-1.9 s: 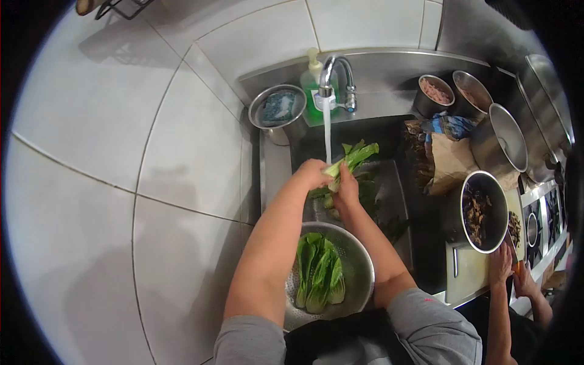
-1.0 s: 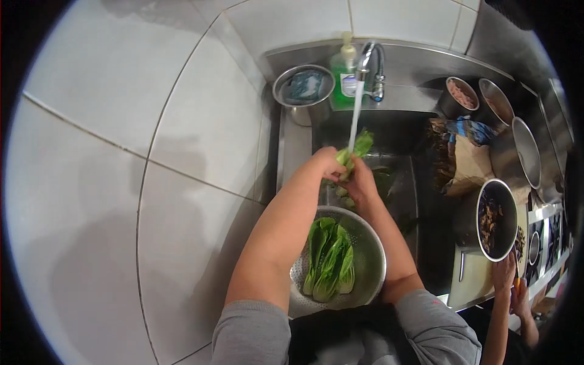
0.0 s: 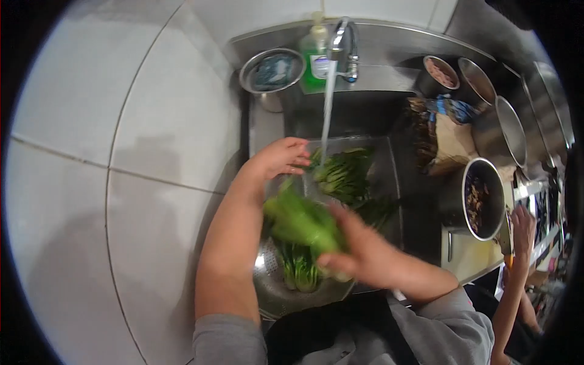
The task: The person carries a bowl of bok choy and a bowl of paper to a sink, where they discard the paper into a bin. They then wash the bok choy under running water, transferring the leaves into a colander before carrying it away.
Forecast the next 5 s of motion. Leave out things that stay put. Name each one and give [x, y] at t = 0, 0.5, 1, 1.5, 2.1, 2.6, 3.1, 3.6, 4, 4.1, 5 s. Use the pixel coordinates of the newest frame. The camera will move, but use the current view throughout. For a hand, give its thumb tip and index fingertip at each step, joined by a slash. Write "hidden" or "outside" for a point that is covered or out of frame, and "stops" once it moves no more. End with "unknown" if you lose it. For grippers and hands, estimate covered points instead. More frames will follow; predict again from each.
bok choy bunch: [306, 224] [295, 260] stops
bok choy bunch: [376, 213] [376, 213] [381, 195] [361, 213] [381, 212] [332, 123] [335, 136] [329, 136] [324, 139] [325, 140] [345, 179]
left hand: [305, 146]/[306, 142] [308, 150]/[307, 147] [310, 150]/[308, 148] [309, 150]/[307, 146] [311, 152]/[310, 147] [327, 140]/[320, 131] [316, 135]/[313, 129] [330, 147]/[327, 148] [318, 152]/[312, 144] [317, 154]/[312, 145] [314, 144]/[317, 137]
right hand: [323, 256]/[335, 205] [367, 218]/[373, 214] [472, 197]/[471, 195] [364, 223]/[365, 223] [373, 207]/[373, 207] [332, 121]/[321, 115] [322, 141]/[319, 135] [336, 122]/[322, 127] [330, 140]/[322, 139] [333, 143]/[327, 141] [357, 192]/[358, 191]

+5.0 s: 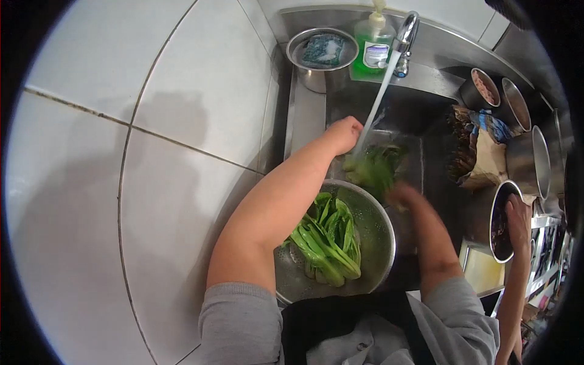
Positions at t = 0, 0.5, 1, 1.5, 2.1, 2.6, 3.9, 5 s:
bok choy bunch: [376, 173] [408, 183] [324, 240] [324, 242] [343, 209] stops
bok choy bunch: hidden hidden hidden hidden hidden [370, 168] [347, 136] [365, 140]
left hand: [355, 132]/[359, 126] [348, 127]/[354, 118] [359, 142]/[361, 134] [376, 165]/[366, 188] [343, 175]/[339, 181] [334, 183]/[329, 187] [344, 149]/[346, 134] [363, 136]/[362, 130]
right hand: [386, 189]/[386, 187] [403, 222]/[411, 188] [303, 245]/[333, 197] [328, 242]/[335, 211] [383, 165]/[388, 140] [369, 167]/[366, 159] [351, 143]/[352, 125] [369, 126]/[370, 117]

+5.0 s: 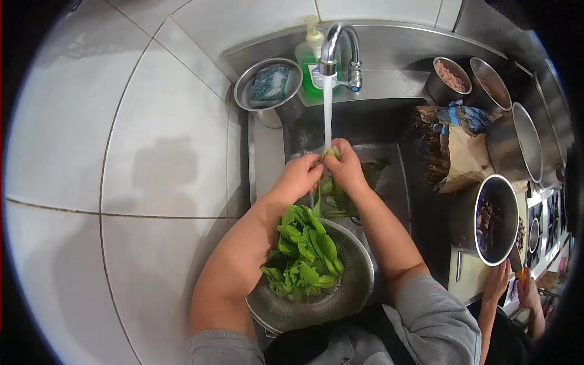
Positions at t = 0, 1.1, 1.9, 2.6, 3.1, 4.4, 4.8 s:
bok choy bunch: [327, 169] [310, 158] [305, 152] [307, 144] [313, 150] stops
left hand: [322, 167]/[322, 159] [319, 174]/[317, 174] [315, 160]/[318, 156] [315, 170]/[319, 155] [322, 169]/[322, 163] [321, 179]/[304, 161] [319, 171]/[309, 156]
right hand: [327, 154]/[329, 143] [343, 183]/[342, 174] [323, 184]/[320, 176] [316, 156]/[312, 156] [322, 190]/[320, 183] [337, 153]/[322, 156] [341, 208]/[339, 196]

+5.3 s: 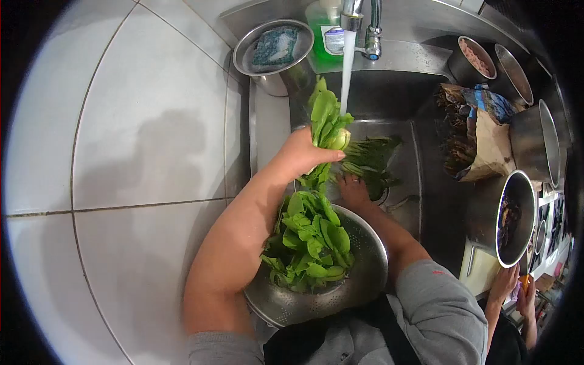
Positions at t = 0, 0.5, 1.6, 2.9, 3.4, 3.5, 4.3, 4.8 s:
bok choy bunch: [328, 125] [316, 126] [314, 121] [326, 133] [326, 131] [325, 130] [333, 137] [321, 131]
left hand: [342, 154]/[339, 133] [333, 138]/[330, 128] [330, 132]/[329, 119] [329, 150]/[331, 137] [327, 146]/[330, 134] [329, 145]/[333, 132] [333, 155]/[335, 143] [334, 142]/[333, 140]
right hand: [343, 189]/[343, 175] [339, 159]/[338, 147] [354, 136]/[343, 135] [354, 140]/[348, 132] [345, 133]/[343, 126] [346, 134]/[344, 126] [350, 154]/[349, 131] [369, 148]/[363, 147]

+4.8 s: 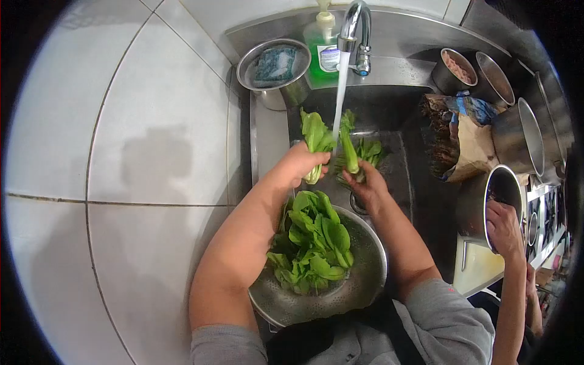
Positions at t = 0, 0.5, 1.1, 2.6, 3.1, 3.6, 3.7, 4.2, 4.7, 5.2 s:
steel colander: [318, 267] [318, 267] [319, 264] [295, 277] [291, 281] [292, 278] stops
bok choy bunch: [318, 141] [316, 140] [339, 149] hidden hidden hidden hidden hidden hidden hidden
bok choy bunch: hidden hidden hidden [323, 159] [325, 136] [378, 150] [387, 192] [344, 187] [331, 151] [325, 153]
left hand: [330, 152]/[329, 149] [323, 143]/[318, 147] [339, 181]/[328, 179] [244, 240]/[252, 225] [245, 237]/[257, 222] [249, 237]/[257, 223] stops
right hand: [360, 157]/[355, 157] [325, 167]/[325, 147] [345, 179]/[347, 156] [334, 156]/[338, 148] [346, 141]/[346, 133] [385, 163]/[390, 157] [396, 185]/[400, 178] [339, 184]/[343, 186] [326, 160]/[323, 144] [321, 158]/[317, 145]

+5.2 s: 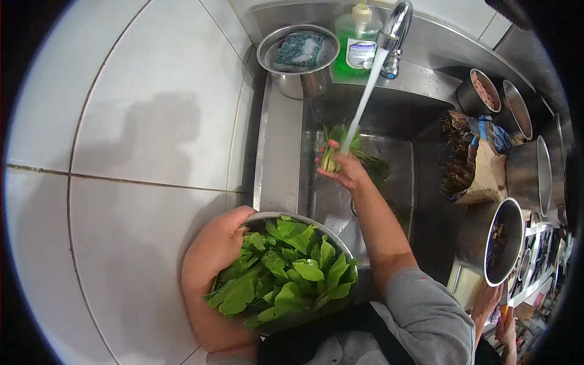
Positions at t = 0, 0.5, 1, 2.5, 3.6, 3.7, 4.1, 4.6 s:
bok choy bunch: [336, 151] [333, 206] [341, 188] hidden hidden hidden hidden hidden
bok choy bunch: [370, 167] [370, 167] [370, 167] [371, 167] [358, 164] [357, 162] [343, 149] [390, 180]
right hand: [331, 155]/[329, 140] [349, 216]/[339, 199] [359, 202]/[356, 191] [351, 157]/[351, 142] [362, 176]/[369, 164] [358, 174]/[366, 163] [360, 151]/[353, 136] [407, 178]/[406, 169]

